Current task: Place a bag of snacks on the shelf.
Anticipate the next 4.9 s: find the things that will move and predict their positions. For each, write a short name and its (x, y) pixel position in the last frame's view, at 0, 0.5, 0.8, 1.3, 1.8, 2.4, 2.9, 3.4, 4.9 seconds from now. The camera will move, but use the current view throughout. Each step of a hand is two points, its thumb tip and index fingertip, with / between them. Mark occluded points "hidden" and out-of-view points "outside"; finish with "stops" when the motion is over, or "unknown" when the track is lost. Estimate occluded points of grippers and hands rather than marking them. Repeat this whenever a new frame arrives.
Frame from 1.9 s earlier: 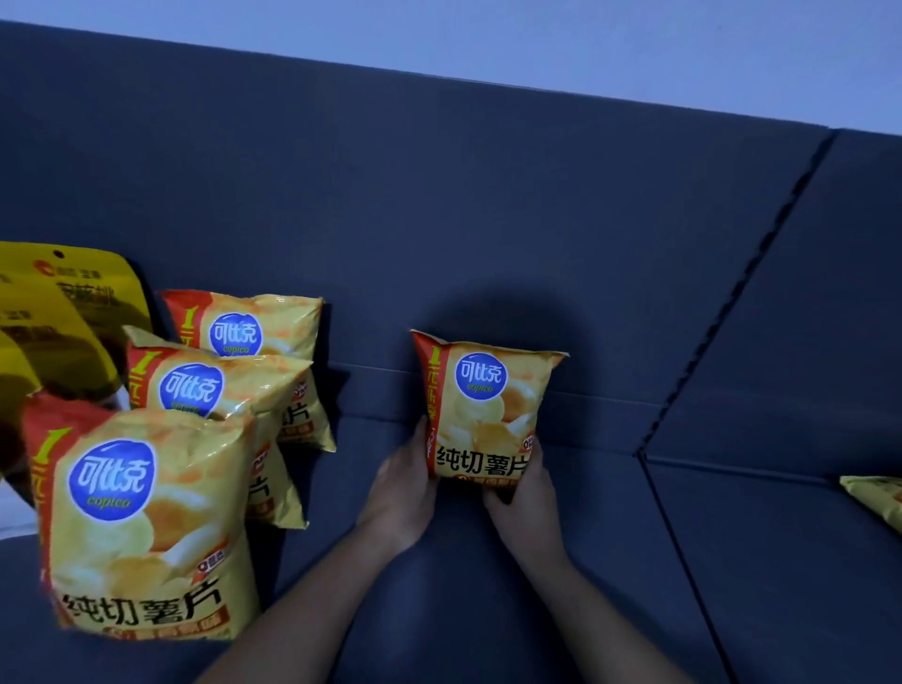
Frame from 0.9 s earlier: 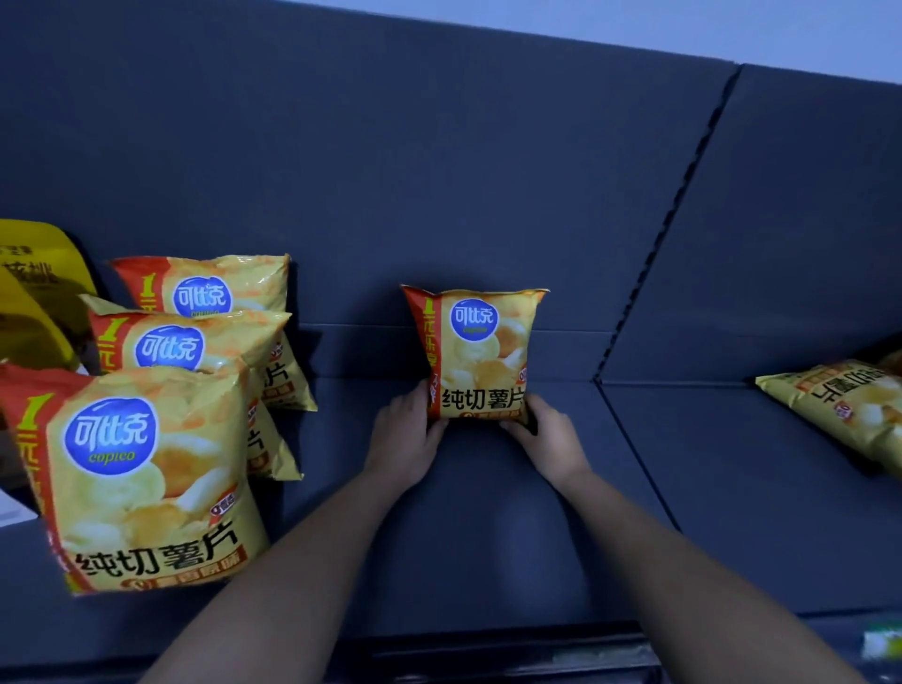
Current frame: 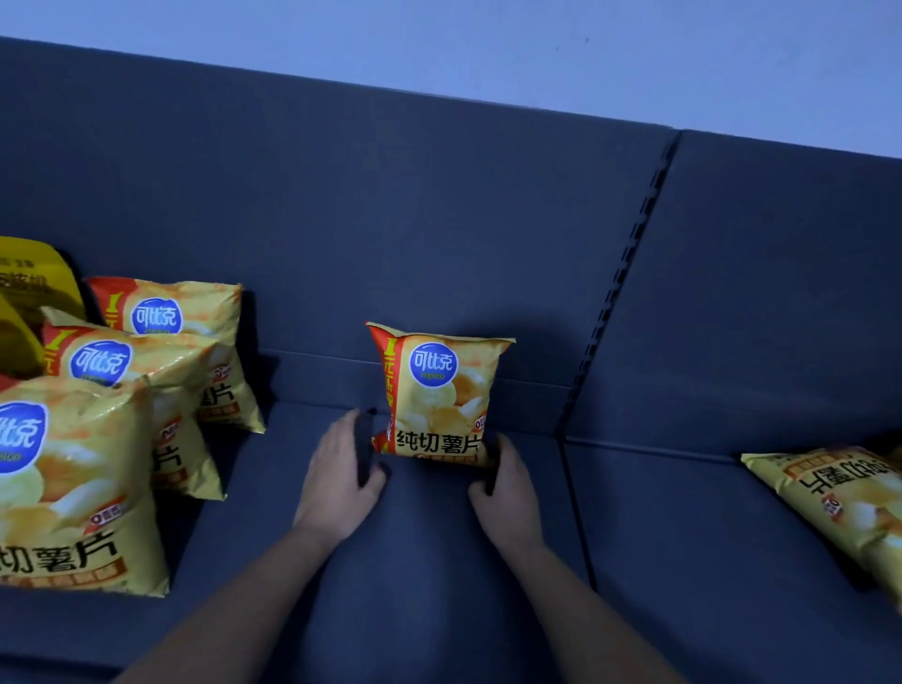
yellow Copico potato chip bag: (843, 501) (843, 501) (843, 501) (831, 512) (822, 506) (672, 501) (649, 515) (489, 436) (325, 413)
left hand: (378, 466)/(357, 414) (512, 558)/(517, 534) (712, 594)/(722, 568) (889, 573)/(843, 520) (782, 506)/(783, 472) (621, 525)/(621, 499) (622, 600)/(585, 511) (460, 521)/(437, 436) (402, 652)/(409, 578)
right hand: (478, 480)/(495, 431) (576, 586)/(590, 539) (742, 590)/(747, 546) outside outside (861, 523)/(770, 497) (631, 607)/(679, 541) (471, 531)/(496, 459) (424, 606)/(464, 530)

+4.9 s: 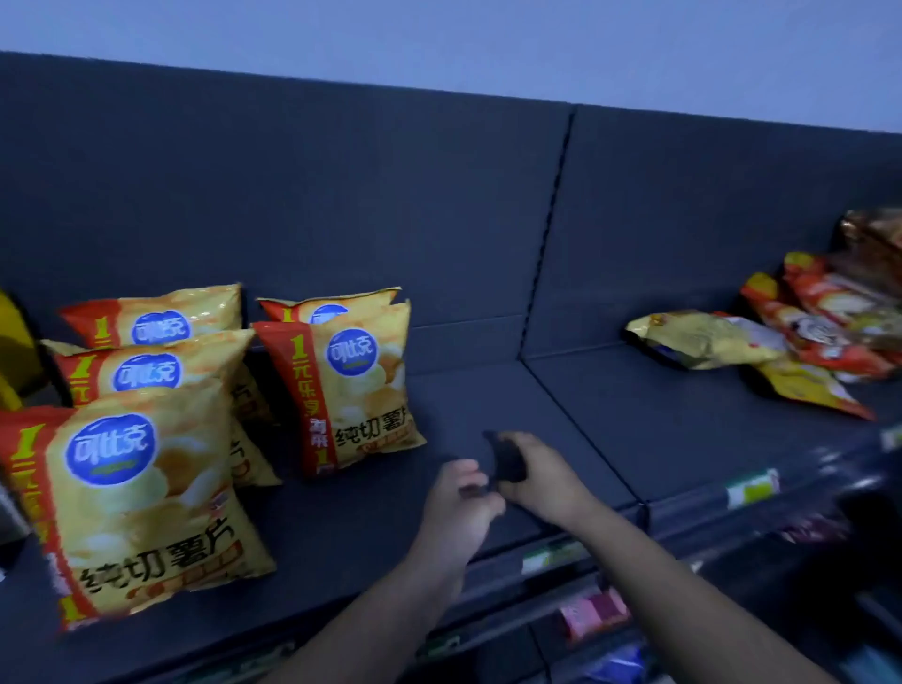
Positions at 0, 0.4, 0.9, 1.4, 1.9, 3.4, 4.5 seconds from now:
yellow Copico potato chip bag: (696, 340) (696, 340) (696, 340) (680, 329) (641, 349) (377, 442) hidden
left hand: (500, 505)/(477, 466) (633, 461)/(614, 431) (675, 373)/(639, 350) (686, 355)/(644, 322) (645, 387)/(609, 318) (394, 478)/(293, 397) (780, 405)/(779, 367)
right hand: (491, 484)/(494, 428) (700, 463)/(714, 426) (739, 386)/(762, 341) (702, 358)/(723, 323) (661, 379)/(644, 371) (436, 525)/(443, 421) (869, 429)/(863, 389)

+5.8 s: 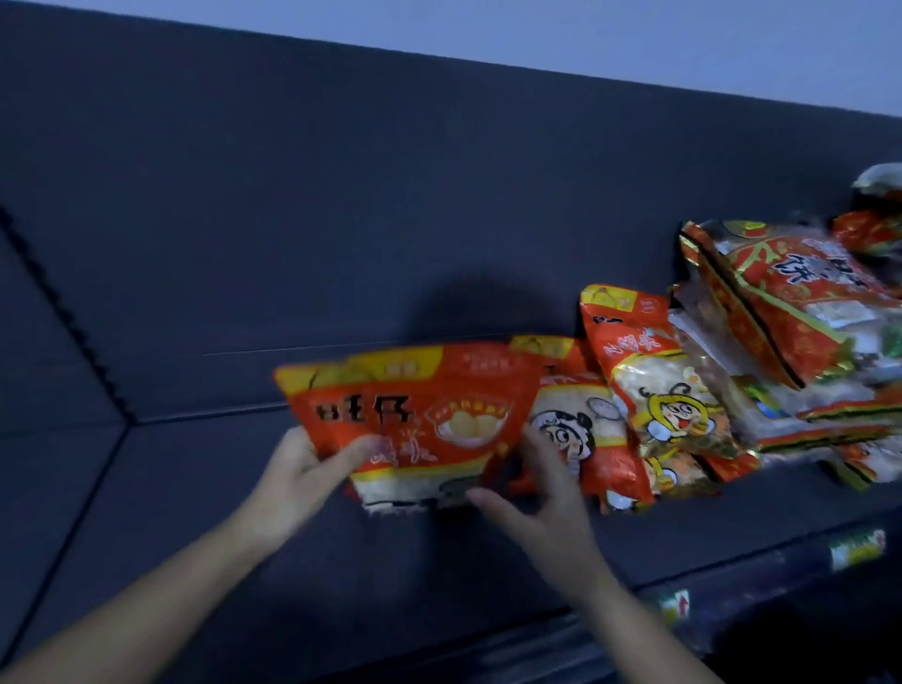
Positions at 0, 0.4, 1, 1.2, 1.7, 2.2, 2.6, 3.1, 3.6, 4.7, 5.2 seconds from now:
red mini bun pouch with cow cartoon: (416, 423) (321, 429) outside outside outside outside stops
red mini bun pouch with cow cartoon: (578, 423) (578, 423) (578, 423) (578, 423) (578, 423) (578, 423) (578, 423) (544, 418) (358, 428) (28, 386) (34, 387)
left hand: (378, 453)/(393, 419) (324, 546)/(306, 474) outside outside outside (26, 494)/(33, 422) (395, 490)/(407, 445) (542, 490)/(536, 449) (316, 521)/(306, 434) outside outside
right hand: (467, 484)/(490, 421) (303, 556)/(305, 486) (24, 520)/(17, 453) outside (7, 476)/(34, 411) (129, 473)/(138, 430) (545, 506)/(571, 479) (529, 468)/(566, 443) (315, 526)/(358, 463) outside/(5, 453) outside/(41, 474)

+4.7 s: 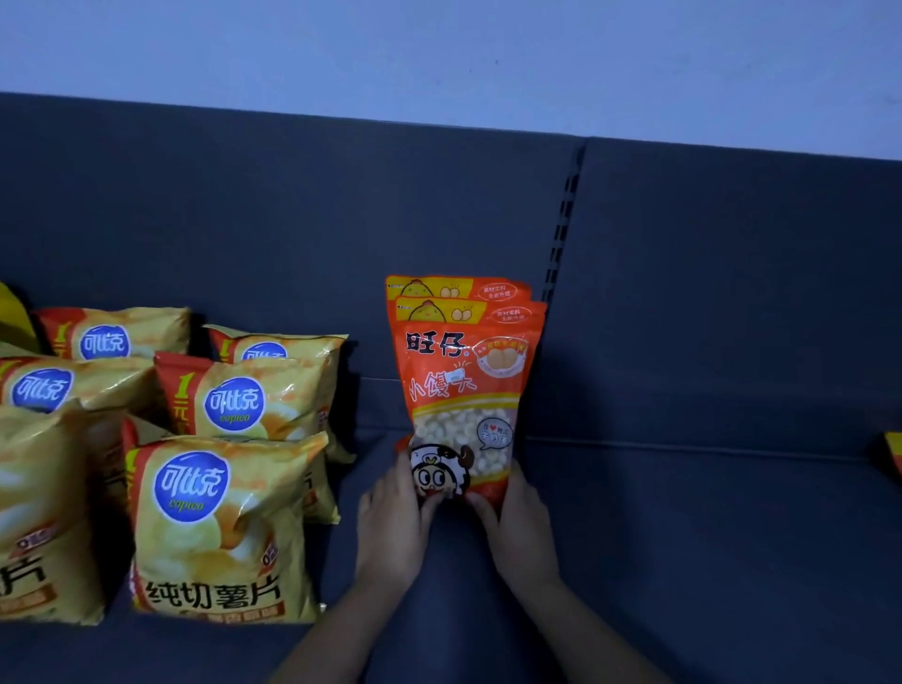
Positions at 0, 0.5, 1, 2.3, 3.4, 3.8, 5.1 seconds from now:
red mini bun pouch with cow cartoon: (464, 398) (463, 309) stops
red mini bun pouch with bee cartoon: outside outside outside outside (471, 439) (473, 446) (461, 437)
left hand: (441, 483)/(412, 442) (461, 511)/(432, 445) outside outside (425, 547)/(402, 459) (444, 561)/(405, 469) (429, 521)/(412, 477)
right hand: (468, 489)/(492, 450) (507, 531)/(522, 473) outside outside (475, 555)/(478, 494) (466, 570)/(479, 497) (490, 546)/(500, 496)

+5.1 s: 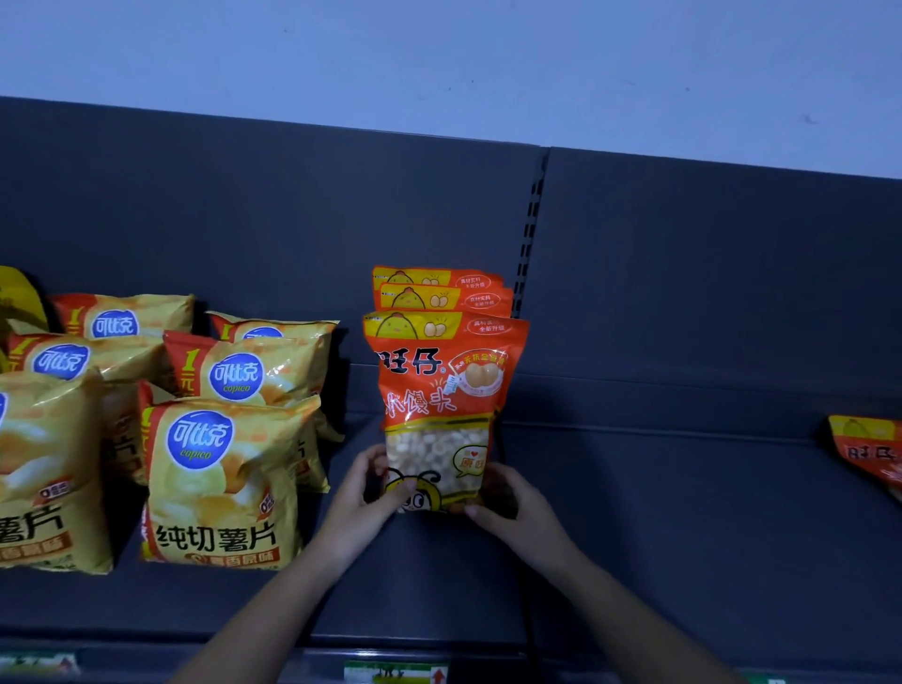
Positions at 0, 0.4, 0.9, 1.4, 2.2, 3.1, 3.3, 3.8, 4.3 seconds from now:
red mini bun pouch with bee cartoon: (441, 412) (447, 321) stops
red mini bun pouch with bee cartoon: (871, 448) (871, 448) (871, 448) outside outside (430, 458) (435, 467) (449, 463) (447, 466)
left hand: (411, 486)/(396, 449) (468, 446)/(437, 397) (844, 560)/(833, 519) outside (763, 510)/(766, 431) (421, 558)/(342, 455) (410, 591)/(392, 530) (385, 558)/(386, 520) (393, 567)/(385, 512)
right hand: (465, 507)/(476, 465) (541, 500)/(540, 483) (901, 564)/(890, 540) outside (792, 529)/(805, 496) (456, 563)/(458, 515) (446, 562)/(458, 500) (455, 576)/(457, 508) (463, 584)/(468, 508)

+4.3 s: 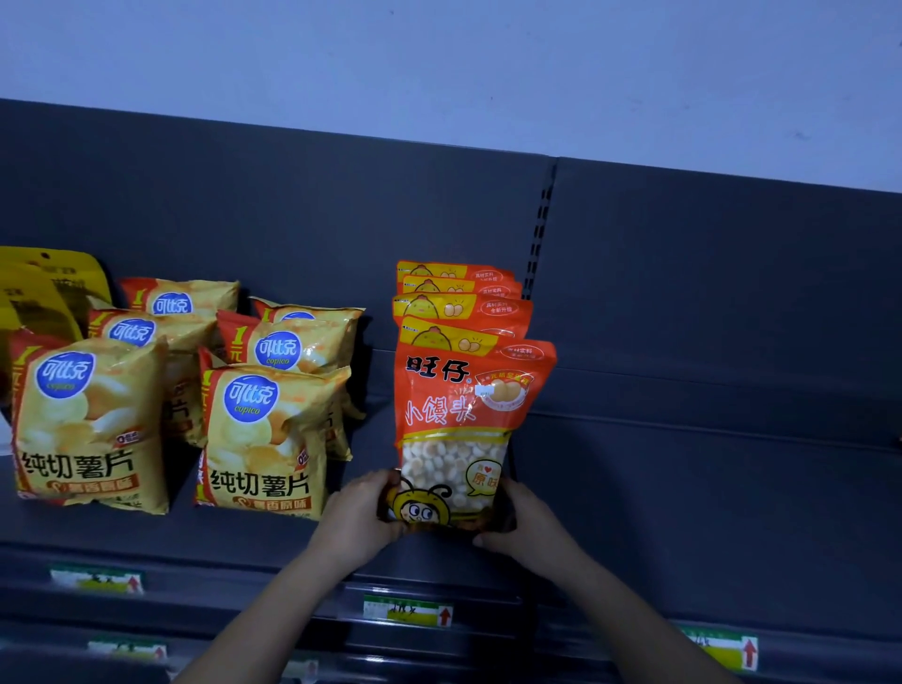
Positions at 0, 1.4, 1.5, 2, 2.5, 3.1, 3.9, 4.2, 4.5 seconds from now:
left hand: (408, 523)/(402, 477) outside outside outside outside outside outside outside outside
right hand: (470, 540)/(476, 477) outside outside outside outside outside outside outside outside

